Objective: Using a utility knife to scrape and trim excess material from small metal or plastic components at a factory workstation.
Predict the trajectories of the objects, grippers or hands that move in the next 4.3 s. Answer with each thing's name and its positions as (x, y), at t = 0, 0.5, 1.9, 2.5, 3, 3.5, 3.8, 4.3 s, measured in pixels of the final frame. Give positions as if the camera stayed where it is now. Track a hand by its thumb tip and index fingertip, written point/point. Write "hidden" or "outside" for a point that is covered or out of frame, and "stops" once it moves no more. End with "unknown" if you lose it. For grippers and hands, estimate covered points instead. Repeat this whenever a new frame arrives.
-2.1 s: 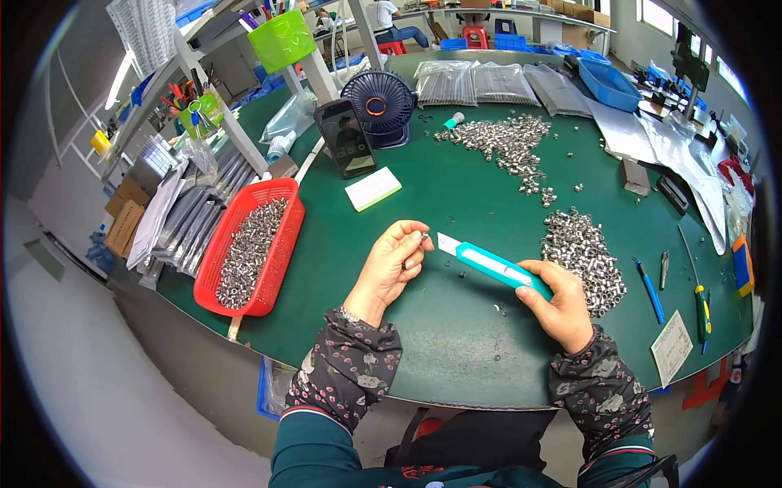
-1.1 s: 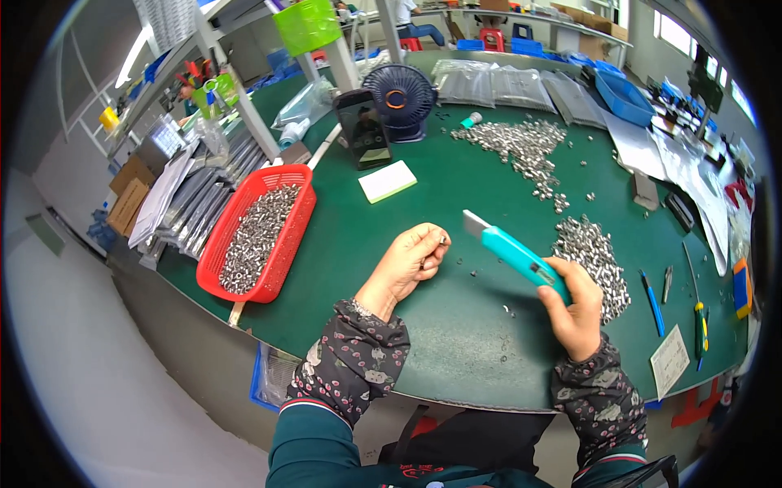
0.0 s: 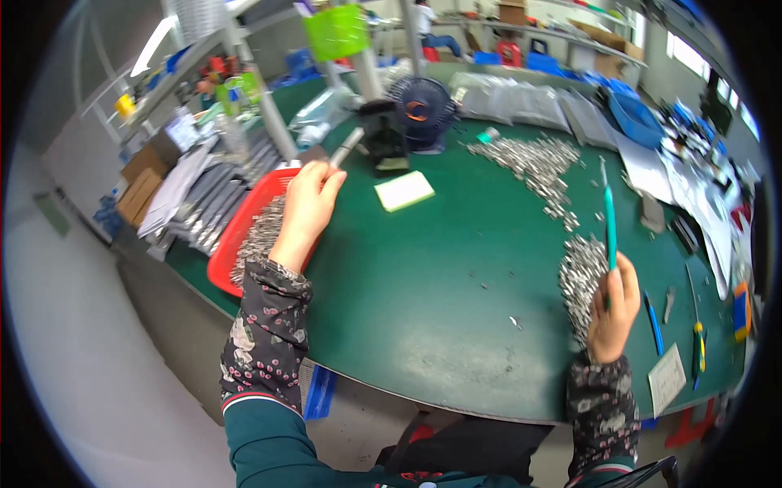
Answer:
teal utility knife: (610, 222) (658, 239) (511, 287) (511, 287) (519, 274) (508, 287) (519, 274) (530, 268)
left hand: (339, 184)/(334, 175) (555, 243)/(559, 234) (449, 240)/(455, 235) (452, 243)/(456, 250) (447, 237)/(458, 233) (450, 242)/(456, 243) (451, 242)/(458, 250) (452, 244)/(459, 239)
right hand: (613, 271)/(611, 253) (626, 262)/(626, 268) (527, 310)/(530, 300) (527, 311)/(537, 296) (534, 304)/(543, 292) (525, 312)/(529, 300) (538, 306)/(546, 291) (543, 300)/(550, 290)

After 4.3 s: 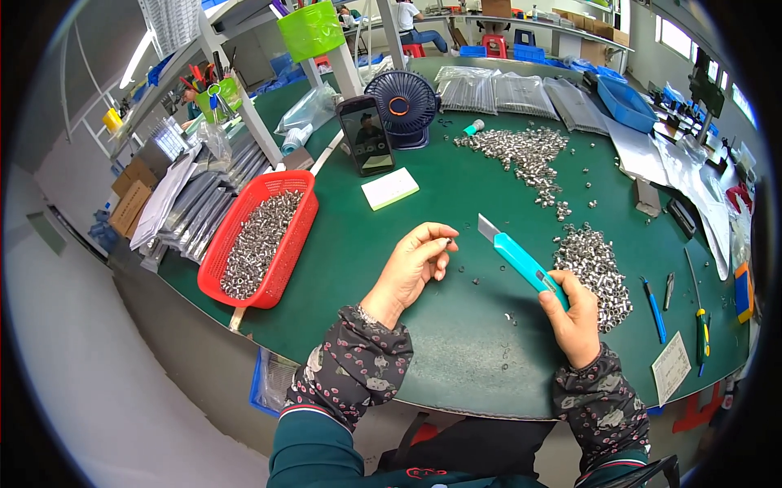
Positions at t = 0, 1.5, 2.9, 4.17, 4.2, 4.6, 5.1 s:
teal utility knife: (525, 262) (682, 187) (554, 165) (608, 164) (608, 164) (567, 153) (543, 171)
small metal sleeve: (450, 240) (414, 229) (412, 241) (435, 244) (434, 245) (425, 240) (434, 242)
left hand: (445, 241)/(452, 235) (407, 228)/(415, 223) (407, 241)/(411, 238) (429, 247)/(434, 244) (430, 246)/(436, 244) (421, 238)/(427, 237) (430, 242)/(436, 241)
right hand: (540, 295)/(547, 284) (691, 204)/(688, 196) (559, 187)/(558, 181) (617, 179)/(617, 174) (617, 182)/(618, 177) (578, 180)/(576, 173) (556, 192)/(554, 180)

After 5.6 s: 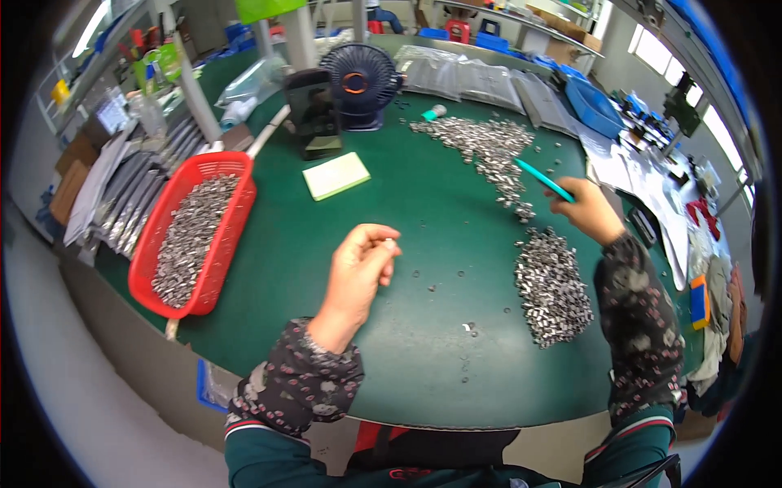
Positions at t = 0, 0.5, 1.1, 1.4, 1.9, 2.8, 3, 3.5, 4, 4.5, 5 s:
teal utility knife: (547, 183) (567, 317) (524, 251) (483, 260) (452, 290) (458, 286) (456, 289) (452, 291) (563, 236) (548, 156) (542, 161)
small metal sleeve: (393, 242) (401, 240) (401, 239) (398, 237) (397, 241) (393, 240) (397, 245) (396, 244) (367, 251) hidden hidden
left hand: (390, 242)/(393, 237) (400, 240)/(403, 236) (400, 238)/(404, 239) (396, 238)/(400, 241) (391, 237)/(399, 236) (386, 234)/(399, 235) (390, 238)/(398, 237) (391, 240)/(398, 238) (361, 231)/(375, 239) (374, 250)/(381, 250) (378, 250)/(384, 252)
right hand: (556, 209)/(552, 197) (549, 360)/(542, 341) (516, 304)/(520, 267) (493, 300)/(505, 262) (472, 325)/(477, 288) (477, 320)/(485, 285) (477, 323)/(483, 286) (473, 325)/(478, 289) (546, 262)/(565, 257) (561, 173)/(552, 159) (546, 181)/(543, 174)

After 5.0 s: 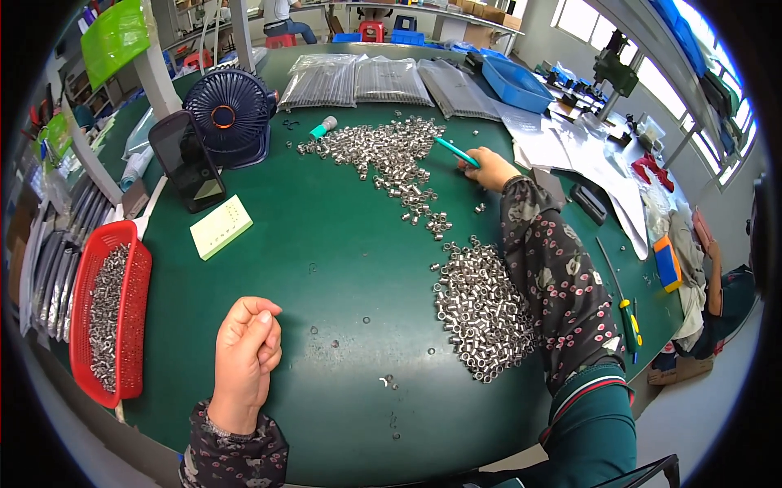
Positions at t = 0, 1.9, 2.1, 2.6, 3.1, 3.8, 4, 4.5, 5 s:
teal utility knife: (459, 154) (454, 184) (425, 188) (438, 189) (432, 333) (396, 305) (383, 322) (372, 341) (369, 336)
small metal sleeve: hidden hidden hidden hidden (410, 343) (309, 303) (302, 296) stops
left hand: (265, 312)/(272, 313) (272, 304)/(279, 305) (272, 304)/(279, 305) (284, 300)/(294, 299) (397, 345)/(404, 348) (304, 304)/(315, 302) (291, 294)/(301, 288) (292, 296)/(303, 297) (288, 291)/(303, 310)
right hand: (466, 176)/(463, 168) (461, 221)/(464, 209) (438, 222)/(439, 211) (431, 247)/(434, 235) (411, 362)/(415, 354) (401, 356)/(408, 322) (411, 362)/(409, 322) (405, 372)/(396, 331) (414, 359)/(404, 326)

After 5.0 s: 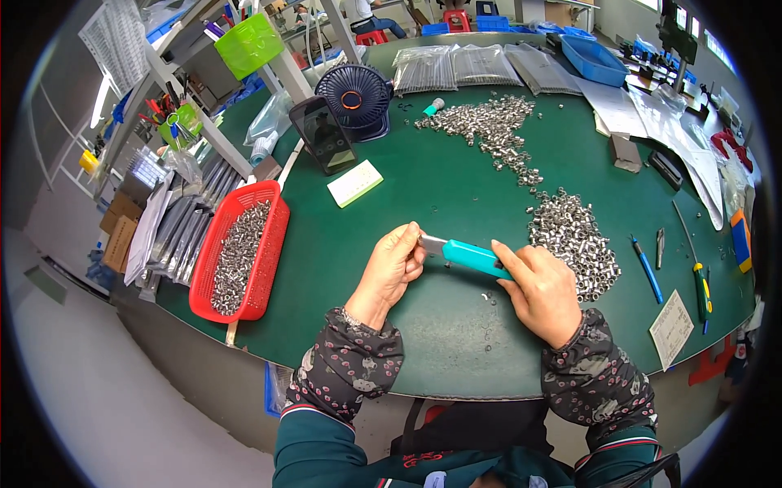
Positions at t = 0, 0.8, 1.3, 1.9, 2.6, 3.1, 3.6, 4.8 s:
teal utility knife: (474, 257) (495, 238) (474, 260) (477, 249) (477, 256) stops
left hand: (412, 225)/(424, 241) (408, 225)/(416, 224) (412, 227)/(421, 225) (406, 223)/(420, 239) (405, 222)/(418, 223) (411, 226)/(420, 229) (413, 228)/(421, 231) (417, 230)/(423, 225)
right hand: (508, 283)/(500, 247) (527, 260)/(515, 234) (504, 286)/(496, 254) (514, 275)/(506, 240) (508, 283)/(503, 249) (507, 284)/(502, 252) stops

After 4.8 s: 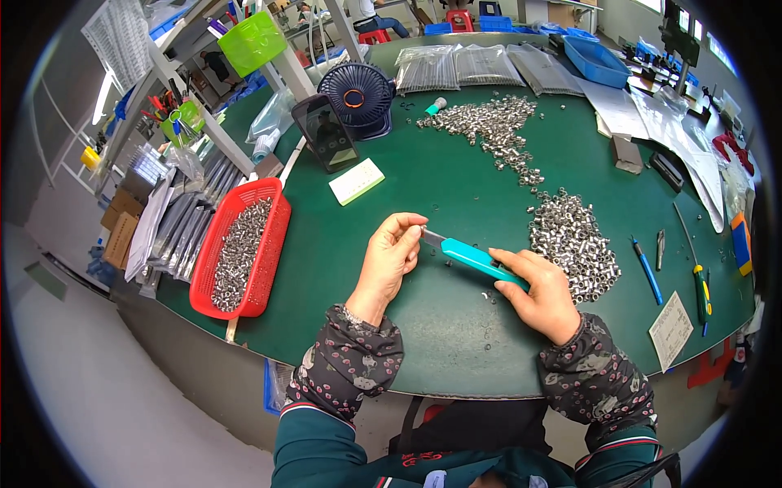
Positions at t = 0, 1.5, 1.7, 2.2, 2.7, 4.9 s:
teal utility knife: (475, 260) (503, 220) (563, 178) (572, 169) (507, 217) (477, 260)
small metal sleeve: (422, 229) (398, 225) hidden hidden hidden hidden
small metal sleeve: hidden hidden hidden hidden (437, 225) (418, 230)
left hand: (417, 228)/(423, 223) (396, 222)/(402, 222) (448, 217)/(451, 217) (517, 211)/(515, 203) (430, 227)/(434, 219) (413, 229)/(419, 223)
right hand: (502, 286)/(497, 253) (523, 258)/(527, 222) (566, 223)/(578, 190) (571, 217)/(585, 184) (526, 254)/(532, 218) (504, 285)/(499, 254)

